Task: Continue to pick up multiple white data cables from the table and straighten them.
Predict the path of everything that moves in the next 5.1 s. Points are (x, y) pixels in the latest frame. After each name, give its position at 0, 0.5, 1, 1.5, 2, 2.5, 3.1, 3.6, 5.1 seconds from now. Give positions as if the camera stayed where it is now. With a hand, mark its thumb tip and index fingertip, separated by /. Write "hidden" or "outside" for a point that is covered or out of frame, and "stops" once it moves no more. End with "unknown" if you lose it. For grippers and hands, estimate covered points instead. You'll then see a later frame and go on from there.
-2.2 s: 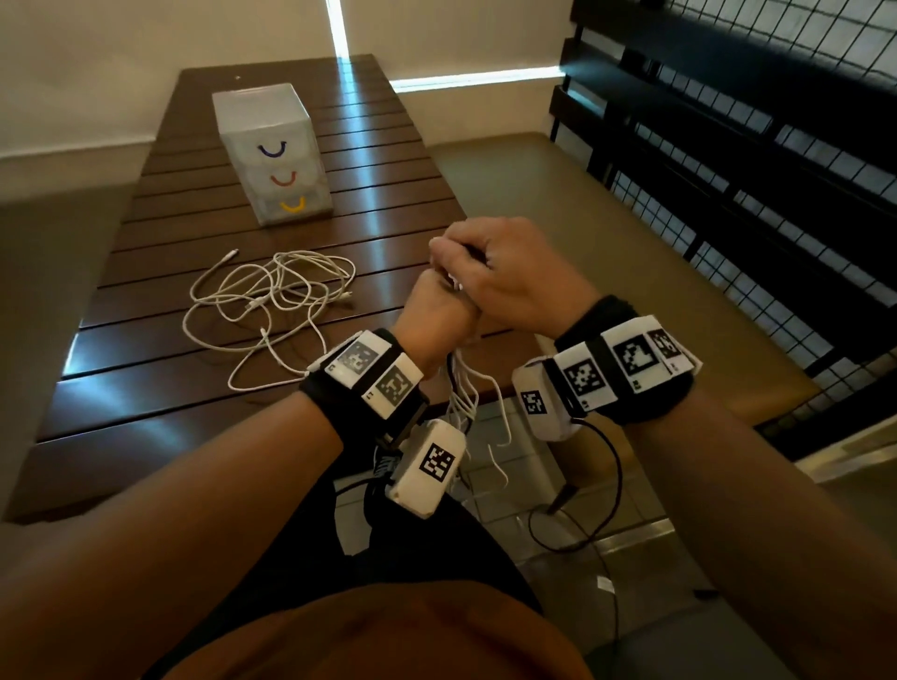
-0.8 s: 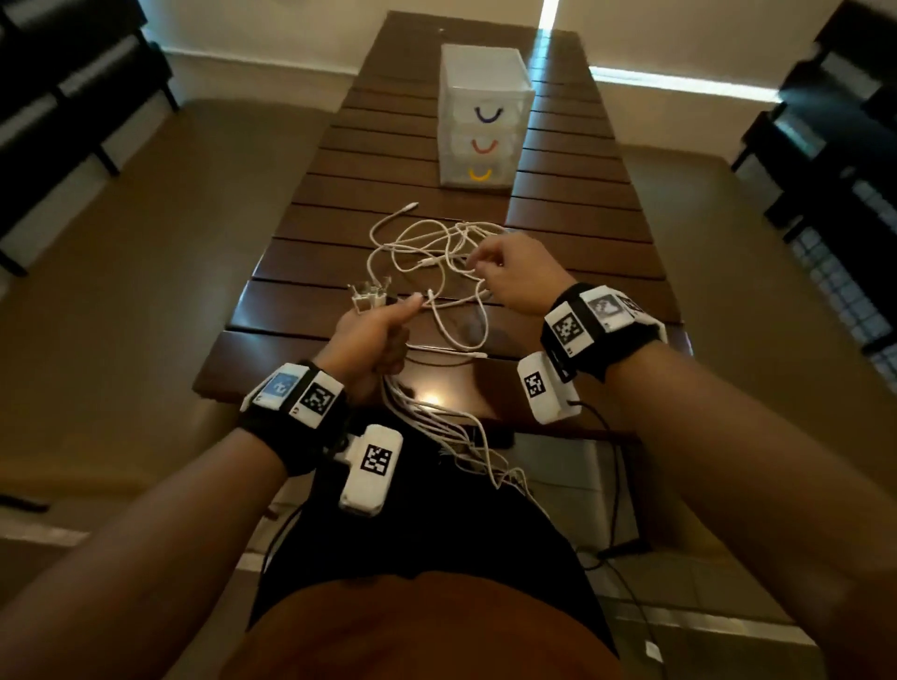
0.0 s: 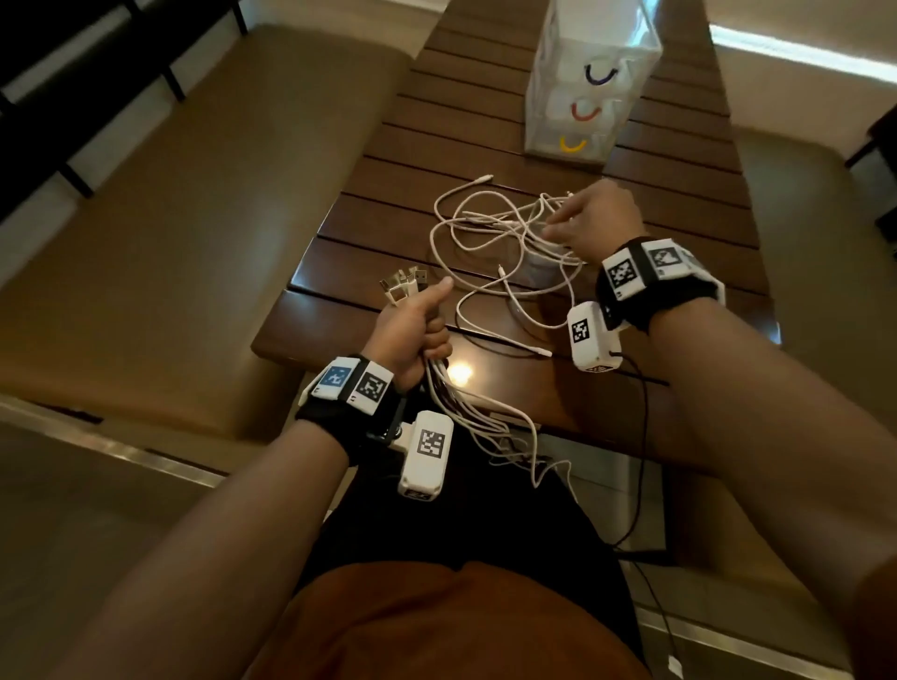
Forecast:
bundle of white data cables: (442, 379) (498, 353) (490, 360) (503, 351) (501, 329) (522, 345) (523, 361) (520, 375) (535, 367)
white data cable: (516, 259) (557, 277) (609, 218) (560, 275) (585, 304) (610, 252) (586, 287) (584, 294) (649, 222)
left hand: (450, 282)/(429, 312) (555, 248)/(557, 238) (528, 268)/(510, 274) (540, 230)/(551, 244) (488, 167)/(506, 228) (592, 243)/(589, 264) (580, 266)/(571, 268) (568, 274)/(558, 272) (582, 251)/(575, 255)
right hand: (541, 228)/(545, 226) (571, 246)/(580, 242) (690, 164)/(697, 170) (562, 298)/(537, 273) (615, 271)/(616, 284) (635, 196)/(625, 181) (611, 242)/(600, 250) (610, 246)/(596, 179) (686, 184)/(668, 185)

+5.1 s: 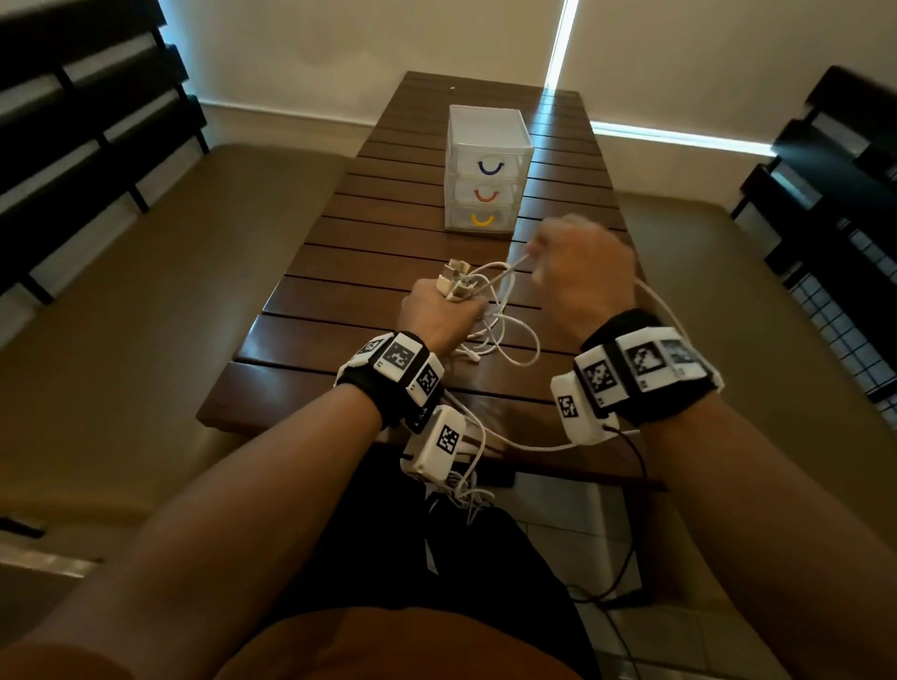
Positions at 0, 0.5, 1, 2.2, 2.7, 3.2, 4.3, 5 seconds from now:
bundle of white data cables: (457, 404) (462, 407) (438, 412) (719, 448) (733, 517) (714, 501) (699, 507) (669, 437)
white data cable: (526, 273) (526, 437) (627, 472) hidden hidden hidden hidden hidden
left hand: (481, 301)/(476, 305) (498, 304)/(486, 310) (463, 310)/(458, 315) (861, 328)/(887, 378) (844, 431)/(833, 481) (767, 437)/(817, 468) (752, 441)/(776, 446) (727, 290)/(701, 347)
right hand: (538, 243)/(529, 244) (511, 297)/(503, 290) (665, 178)/(641, 190) (641, 517)/(663, 552) (803, 475)/(778, 447) (793, 414)/(786, 401) (750, 352)/(733, 414) (697, 490)/(662, 537)

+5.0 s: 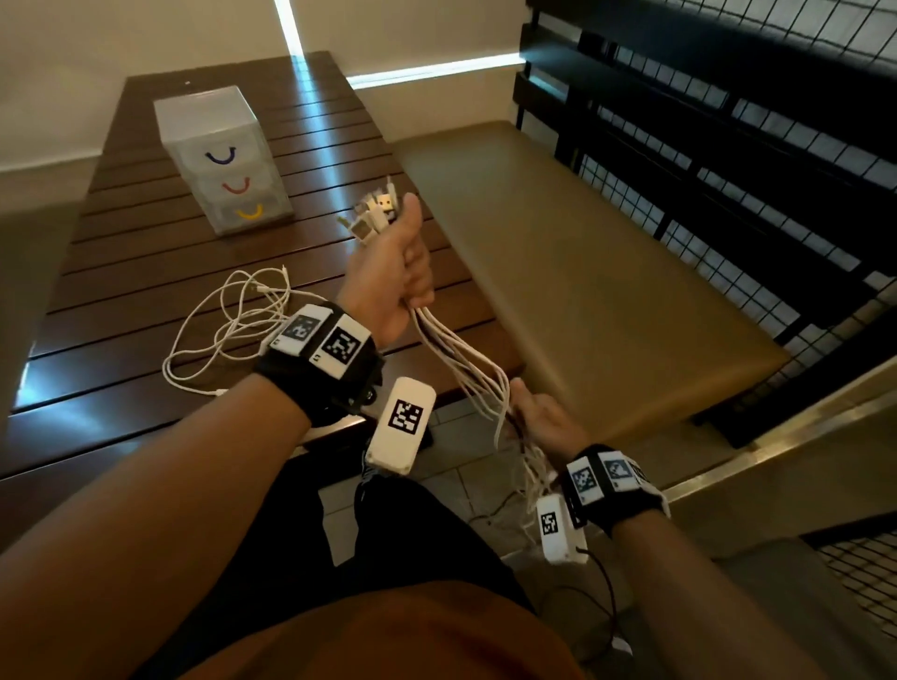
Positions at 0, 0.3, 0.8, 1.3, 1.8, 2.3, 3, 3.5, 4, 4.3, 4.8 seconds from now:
bundle of white data cables: (448, 344) (466, 348) (382, 407) (289, 471) (181, 512) (193, 491) (181, 477) (226, 450) (164, 471) (137, 478) (174, 460)
white data cable: (231, 325) (231, 325) (231, 325) (231, 325) (231, 325) (220, 335) (236, 360) (257, 330) (189, 344) (147, 347) (196, 358)
left hand: (415, 197)/(409, 257) (458, 199)/(450, 262) (380, 294)/(405, 319) (276, 385)/(285, 390) (150, 420)/(169, 419) (148, 402)/(165, 407) (38, 398)/(83, 447) (221, 336)/(225, 336) (74, 377)/(94, 380) (28, 384)/(53, 389) (149, 375)/(133, 320)
right hand: (506, 374)/(497, 426) (446, 402)/(467, 412) (512, 466)/(499, 451) (168, 363)/(202, 397) (299, 386)/(302, 387) (242, 376)/(239, 389) (266, 340)/(282, 336) (186, 303)/(172, 301) (312, 372)/(320, 375) (284, 307)/(301, 298) (190, 331)/(173, 335)

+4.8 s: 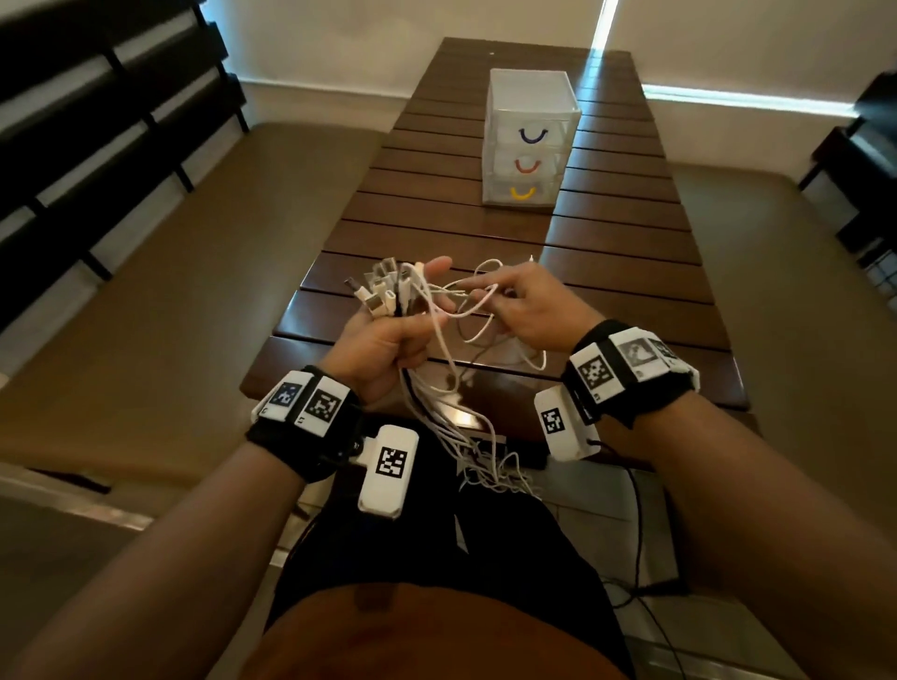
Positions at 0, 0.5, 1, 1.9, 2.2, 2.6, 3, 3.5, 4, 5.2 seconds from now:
bundle of white data cables: (428, 400) (470, 395) (459, 391) (474, 386) (481, 387) (497, 397) (509, 391) (636, 435) (747, 484) (805, 526)
white data cable: (462, 315) (519, 311) (615, 257) (580, 277) (605, 328) (625, 346) (667, 391) (722, 570) (719, 526) hidden
left hand: (445, 320)/(449, 266) (512, 315)/(509, 270) (487, 275)/(482, 282) (525, 289)/(528, 290) (540, 295)/(538, 302) (569, 310)/(564, 335) (581, 311)/(585, 323) (739, 349)/(740, 388) outside/(883, 434) outside
right hand: (475, 292)/(457, 288) (508, 263)/(495, 299) (703, 190)/(658, 221) (639, 195)/(612, 222) (684, 241)/(731, 179) (635, 252)/(623, 271) (744, 310)/(723, 321) (820, 554)/(853, 531) (723, 560)/(707, 559) (769, 549)/(789, 464)

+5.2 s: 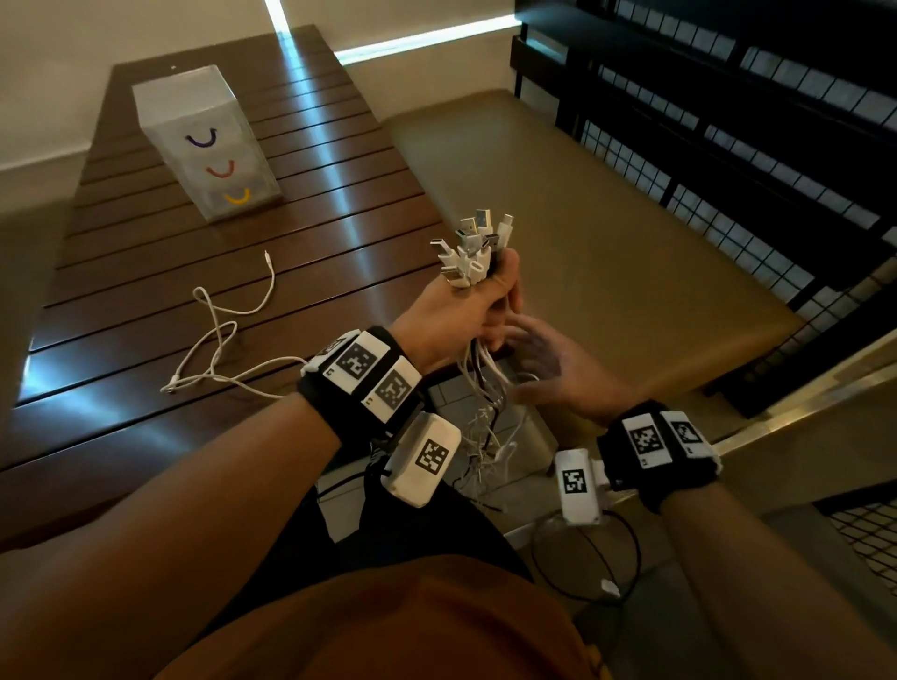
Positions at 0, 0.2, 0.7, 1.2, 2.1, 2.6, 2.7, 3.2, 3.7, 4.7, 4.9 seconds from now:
bundle of white data cables: (481, 367) (486, 357) (465, 375) (440, 390) (414, 396) (401, 396) (395, 396) (289, 369) (182, 482) (198, 489) (201, 490)
white data cable: (221, 334) (221, 334) (221, 334) (221, 334) (221, 334) (221, 334) (221, 334) (221, 334) (212, 330) (233, 352) (229, 352)
left hand: (514, 254)/(514, 307) (520, 225)/(518, 280) (503, 255)/(493, 300) (490, 287)/(483, 323) (443, 308)/(444, 323) (432, 330)/(426, 298) (426, 320)/(445, 314) (247, 257)/(222, 309) (85, 384)/(72, 448) (141, 420)/(128, 425) (141, 423)/(126, 427)
right hand: (502, 395)/(493, 323) (449, 409)/(470, 416) (531, 483)/(511, 447) (473, 171)/(442, 194) (363, 225)/(372, 286) (332, 254)/(337, 289) (347, 214)/(317, 245) (275, 310)/(280, 388) (204, 407)/(205, 408) (190, 352)/(197, 345) (190, 344)/(198, 343)

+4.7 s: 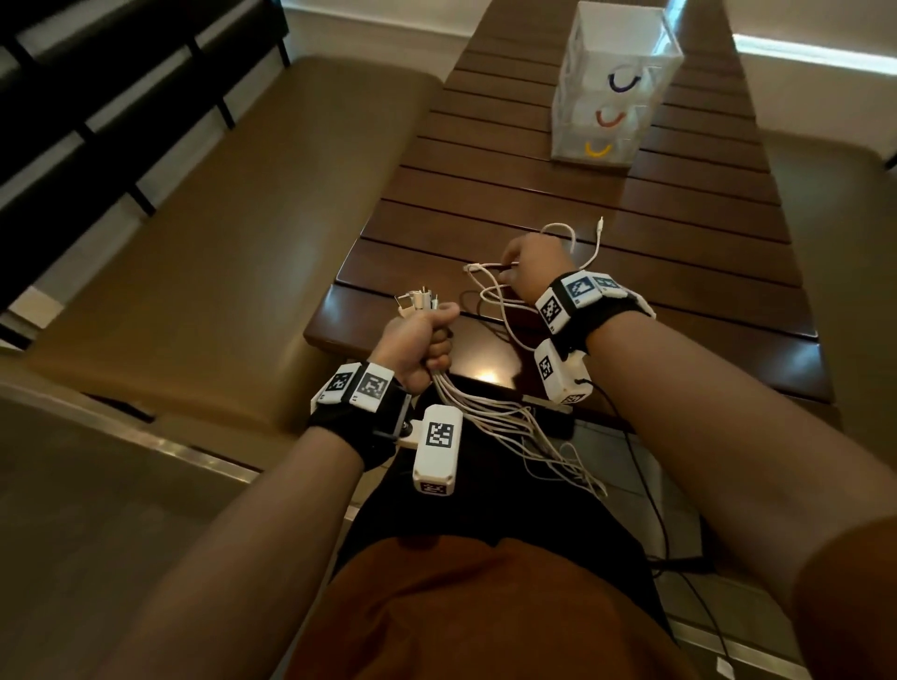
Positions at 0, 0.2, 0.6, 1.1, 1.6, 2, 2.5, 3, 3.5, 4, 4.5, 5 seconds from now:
bundle of white data cables: (462, 397) (465, 400) (467, 401) (496, 389) (523, 382) (532, 360) (536, 360) (556, 401) (632, 414) (868, 506) (876, 559) (767, 456)
white data cable: (512, 287) (511, 287) (518, 309) (546, 293) (556, 300) (567, 307) (636, 319) (684, 363) (778, 367) (871, 553) (799, 591) (809, 473)
left hand: (453, 312)/(449, 312) (454, 314)/(449, 313) (456, 313)/(450, 312) (512, 307)/(494, 313) (526, 256)/(529, 311) (526, 190)/(521, 259) (582, 255)/(600, 248) (630, 348)/(617, 349) (750, 338)/(753, 349) outside outside outside
right hand: (502, 273)/(505, 269) (508, 267)/(514, 270) (541, 263)/(523, 258) (484, 334)/(477, 333) (529, 340)/(523, 332) (583, 322)/(594, 336) (731, 335)/(721, 352) (759, 364)/(757, 397) (837, 370)/(820, 368) (819, 596)/(793, 595) (707, 621)/(709, 618) (873, 379)/(853, 353)

